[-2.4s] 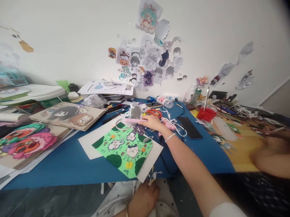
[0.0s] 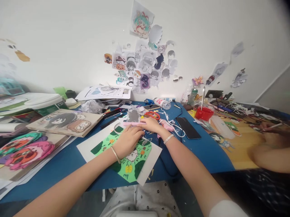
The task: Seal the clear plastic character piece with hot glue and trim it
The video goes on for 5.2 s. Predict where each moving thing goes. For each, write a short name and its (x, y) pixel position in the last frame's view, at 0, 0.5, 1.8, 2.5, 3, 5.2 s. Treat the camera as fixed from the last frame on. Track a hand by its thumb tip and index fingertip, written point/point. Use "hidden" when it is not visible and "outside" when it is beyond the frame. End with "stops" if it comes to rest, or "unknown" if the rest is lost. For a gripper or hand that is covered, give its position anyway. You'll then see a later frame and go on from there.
left hand: (140, 136)/(145, 135) (157, 176)/(162, 168) outside outside outside unknown

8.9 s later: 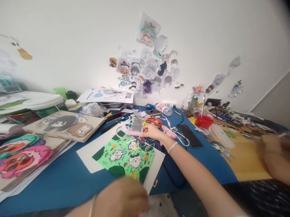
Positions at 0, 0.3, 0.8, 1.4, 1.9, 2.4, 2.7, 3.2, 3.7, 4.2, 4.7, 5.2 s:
pink mini flat iron: (135, 133) (138, 134) (142, 133) (144, 133) (144, 133) (141, 133) (138, 132) (140, 128) (146, 119) stops
left hand: (147, 216)/outside (133, 129)/(133, 125) (134, 131)/(132, 127) (134, 132)/(132, 128) (132, 132)/(132, 128) (131, 134)/(133, 133) (130, 134)/(133, 132) (134, 128)/(138, 126) (134, 123)/(131, 118) (137, 125)/(137, 128) stops
right hand: (140, 133)/(143, 133) (139, 135)/(143, 134) (144, 130)/(146, 131) (172, 125)/(171, 127) (167, 128)/(166, 131) (146, 136)/(144, 130) (143, 131)/(140, 130) (144, 131)/(142, 126) (148, 124)/(146, 120) (146, 126)/(144, 122) (148, 124)/(146, 120) (146, 126)/(143, 126)

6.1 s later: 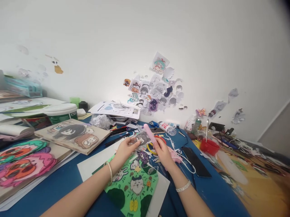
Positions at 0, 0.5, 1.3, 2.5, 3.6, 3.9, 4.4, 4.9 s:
pink mini flat iron: (151, 136) (143, 143) (140, 145) hidden (159, 133) (156, 135) (155, 136) (151, 138)
clear plastic character piece: (142, 139) (140, 148) hidden hidden (137, 141) (137, 142) (136, 143) (137, 137)
left hand: (142, 140)/(138, 141) (146, 145)/(142, 152) (147, 148)/(147, 154) (146, 147)/(148, 150) (137, 136)/(137, 138) (138, 137)/(137, 136) (135, 136)/(135, 135) (133, 134)/(134, 132)
right hand: (155, 142)/(152, 140) (147, 149)/(146, 144) (148, 148)/(145, 147) unknown

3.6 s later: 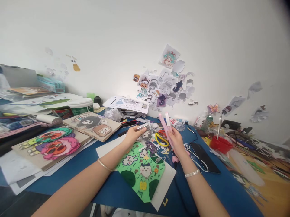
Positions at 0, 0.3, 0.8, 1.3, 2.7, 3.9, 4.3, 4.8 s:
pink mini flat iron: (166, 126) (164, 128) (162, 129) (159, 130) (160, 131) (156, 133) (152, 137) (152, 142)
left hand: (146, 128)/(145, 130) (146, 129)/(145, 128) (143, 128)/(143, 127) (142, 126)/(143, 124) (149, 135)/(143, 127) (148, 131)/(145, 123) (149, 137)/(151, 133) (145, 139)/(146, 141)
right hand: (168, 129)/(166, 127) (162, 133)/(163, 130) (161, 134)/(162, 131) (161, 134)/(159, 137) (161, 134)/(162, 140) (159, 139)/(158, 137) (156, 142)/(156, 137) (153, 146)/(154, 142)

